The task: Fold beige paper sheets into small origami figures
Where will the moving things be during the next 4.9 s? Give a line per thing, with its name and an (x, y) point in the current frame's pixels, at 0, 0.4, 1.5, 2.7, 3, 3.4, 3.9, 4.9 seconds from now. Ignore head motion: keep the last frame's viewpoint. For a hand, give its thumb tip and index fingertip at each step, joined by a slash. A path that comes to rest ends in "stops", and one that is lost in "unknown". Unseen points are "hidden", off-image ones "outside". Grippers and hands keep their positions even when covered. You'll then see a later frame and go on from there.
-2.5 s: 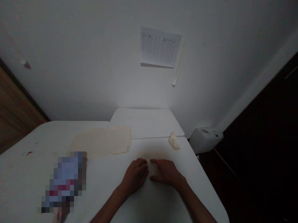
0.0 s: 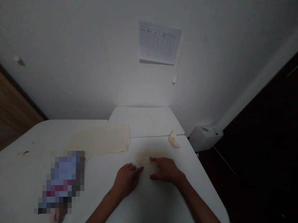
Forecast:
left hand: (136, 174)/(144, 169) (128, 163)/(132, 157) (152, 179)/(153, 172) (146, 178)/(147, 180) (140, 173)/(145, 171) (140, 178)/(143, 168) (140, 177)/(143, 169) (143, 175)/(147, 177)
right hand: (152, 180)/(151, 158) (152, 179)/(151, 158) (165, 159)/(169, 150) (165, 176)/(156, 173) (163, 177)/(157, 179) (162, 178)/(157, 182) (163, 177)/(158, 178) (152, 164)/(150, 163)

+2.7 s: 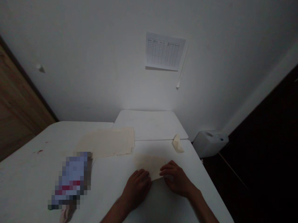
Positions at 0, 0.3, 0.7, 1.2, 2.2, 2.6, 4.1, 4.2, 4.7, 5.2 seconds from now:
left hand: (150, 181)/(151, 183) (144, 176)/(149, 174) (144, 181)/(147, 171) (144, 180)/(147, 172) (147, 178)/(151, 180) (147, 180)/(150, 181) (148, 181)/(151, 178) (148, 181)/(151, 179) (148, 178)/(149, 182) (149, 182)/(150, 180)
right hand: (169, 180)/(160, 177) (167, 181)/(161, 183) (167, 182)/(161, 186) (167, 181)/(162, 182) (156, 167)/(155, 166) (154, 165)/(151, 160) (154, 163)/(151, 157) stops

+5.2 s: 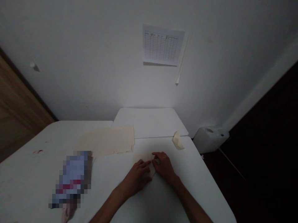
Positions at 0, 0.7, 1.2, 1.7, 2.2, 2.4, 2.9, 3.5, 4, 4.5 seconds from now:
right hand: (154, 161)/(152, 155) (155, 160)/(153, 155) (158, 181)/(151, 176) (158, 180)/(153, 175) (165, 167)/(163, 163) (164, 167)/(161, 163) (160, 172)/(155, 162) (160, 177)/(153, 169) (166, 171)/(161, 164) (160, 165)/(158, 163)

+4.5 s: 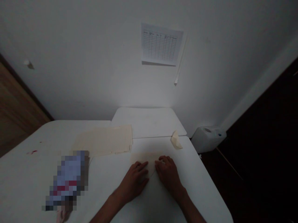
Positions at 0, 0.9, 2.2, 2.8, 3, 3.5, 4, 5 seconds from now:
left hand: (146, 180)/(149, 176) (146, 175)/(149, 177) (146, 175)/(149, 174) (144, 164)/(148, 166) (144, 161)/(147, 161) (145, 162)/(148, 154) (145, 162)/(147, 156) (145, 166)/(145, 162)
right hand: (159, 165)/(156, 163) (150, 182)/(152, 167) (150, 183)/(152, 166) (155, 163)/(157, 161) (152, 163)/(150, 154) (152, 165)/(149, 151) (152, 165)/(152, 156) (153, 163)/(153, 161)

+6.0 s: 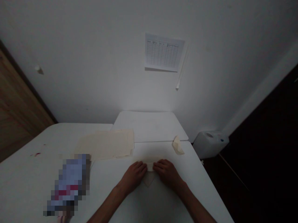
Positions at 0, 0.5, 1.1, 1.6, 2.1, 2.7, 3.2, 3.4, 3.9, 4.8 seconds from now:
left hand: (143, 172)/(147, 171) (141, 174)/(148, 172) (144, 176)/(149, 171) (144, 177)/(148, 171) (144, 175)/(147, 172) (146, 171)/(151, 166) (142, 172)/(142, 166) (137, 173)/(136, 166) (134, 174)/(132, 167) (141, 189)/(141, 170)
right hand: (156, 171)/(152, 169) (154, 178)/(148, 170) (154, 179)/(147, 167) (160, 174)/(156, 164) (164, 171)/(160, 168) (154, 170)/(149, 164) (153, 169)/(150, 166) (154, 170)/(151, 166) (154, 169)/(151, 167) (163, 174)/(155, 166)

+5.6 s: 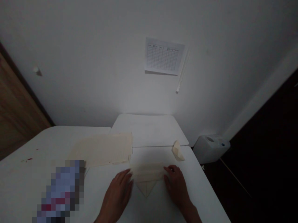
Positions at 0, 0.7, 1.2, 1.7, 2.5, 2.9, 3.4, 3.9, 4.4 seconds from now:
beige paper sheet with folds: (147, 177) (147, 177) (147, 180) (150, 164) (151, 174) stops
left hand: (132, 183)/(133, 174) (136, 177)/(139, 164) (136, 174)/(137, 174) (136, 165)/(142, 163) (140, 179)/(140, 176) (142, 173)/(141, 176) stops
right hand: (167, 175)/(164, 167) (155, 178)/(154, 162) (157, 174)/(156, 173) (164, 164)/(160, 164) (165, 177)/(163, 171) (164, 173)/(163, 165) (163, 173)/(165, 163) (158, 180)/(153, 175) (153, 189)/(149, 179)

